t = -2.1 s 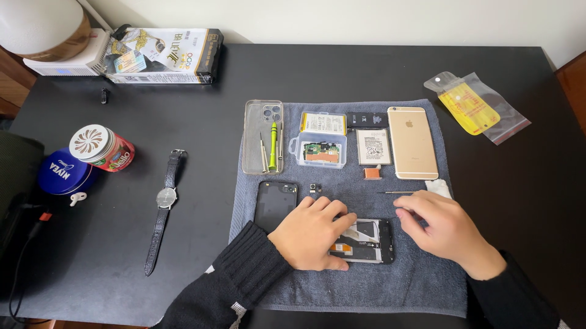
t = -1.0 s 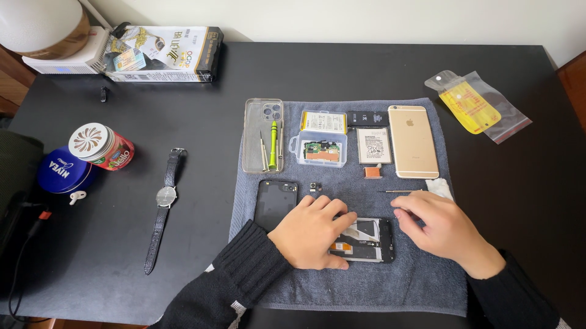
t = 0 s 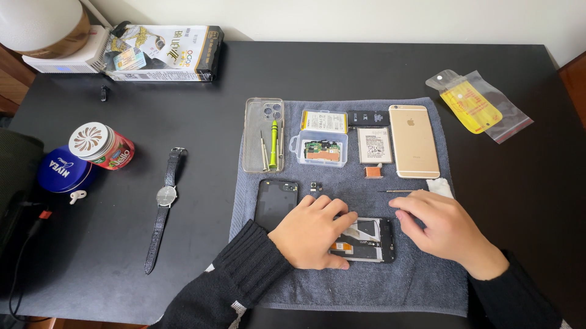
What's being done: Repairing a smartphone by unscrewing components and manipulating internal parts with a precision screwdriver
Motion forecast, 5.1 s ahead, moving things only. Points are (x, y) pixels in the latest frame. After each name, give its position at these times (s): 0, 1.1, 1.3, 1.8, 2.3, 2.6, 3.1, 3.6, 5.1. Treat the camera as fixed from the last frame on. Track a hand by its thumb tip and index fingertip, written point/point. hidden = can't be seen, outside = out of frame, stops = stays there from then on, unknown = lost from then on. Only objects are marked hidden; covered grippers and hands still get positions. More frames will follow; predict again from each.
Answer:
silver precision screwdriver: (407, 211) (395, 219) (389, 228) (406, 207) (414, 203) (414, 216) (404, 233) (400, 230) hidden
left hand: (347, 268)/(355, 217) (363, 253)/(354, 212) (367, 245)/(350, 230) (330, 173)/(322, 182) (337, 141)/(341, 138) (346, 188)/(347, 182) (345, 265)/(350, 216) stops
right hand: (400, 211)/(393, 204) (398, 221)/(394, 215) (384, 232)/(378, 229) (406, 209)/(401, 203) (416, 202)/(409, 198) (413, 207)/(405, 210) (400, 225)/(398, 230) (398, 224)/(394, 226) (398, 230)/(390, 227)

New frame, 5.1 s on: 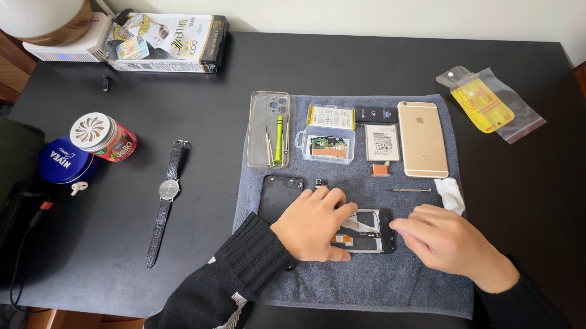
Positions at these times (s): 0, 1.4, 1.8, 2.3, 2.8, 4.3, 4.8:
silver precision screwdriver: hidden hidden hidden hidden (413, 222) (408, 229) (406, 232)
right hand: (403, 229)/(395, 226) (405, 225)/(395, 224) (403, 225)/(397, 222) (399, 227)/(398, 223) (405, 226)/(396, 223) (411, 227)/(410, 234) (409, 227)/(409, 233)

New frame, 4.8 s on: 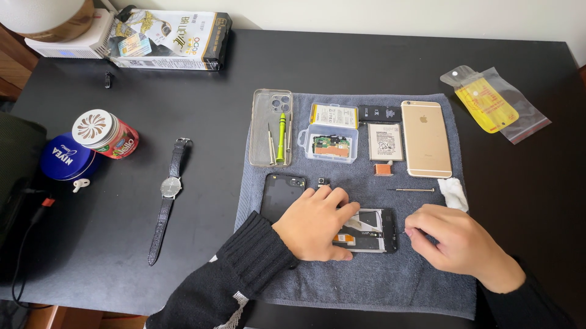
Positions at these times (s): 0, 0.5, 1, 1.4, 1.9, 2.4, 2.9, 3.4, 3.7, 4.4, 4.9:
silver precision screwdriver: (408, 231) (408, 230) (407, 229) (412, 229) (395, 233) (410, 217) (425, 216) (422, 230) (406, 237) hidden hidden
left hand: (350, 259)/(353, 211) (350, 260)/(354, 212) (351, 259)/(354, 211) (350, 259)/(353, 212) (377, 245)/(365, 234) (320, 183)/(320, 193) (340, 139)/(346, 136) (353, 183)/(356, 175) (345, 250)/(348, 204) (339, 262)/(348, 209) (338, 261)/(348, 210)
right hand: (412, 226)/(411, 233) (404, 231)/(408, 231) (406, 227)/(406, 227) (412, 226)/(410, 226) (400, 235)/(394, 229) (416, 219)/(410, 213) (422, 214)/(415, 216) (419, 222)/(409, 227) (404, 233)/(401, 238) (397, 241)/(393, 244) (394, 245)/(387, 242)

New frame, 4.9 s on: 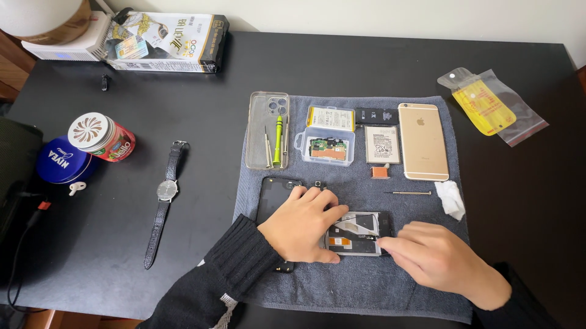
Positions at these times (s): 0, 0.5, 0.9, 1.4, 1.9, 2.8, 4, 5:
right hand: (390, 248)/(383, 245) (391, 250)/(383, 248) (394, 249)/(383, 246) (393, 249)/(376, 239) (396, 245)/(381, 240) (389, 248)/(388, 247) (391, 248)/(388, 247) (400, 243)/(394, 237)

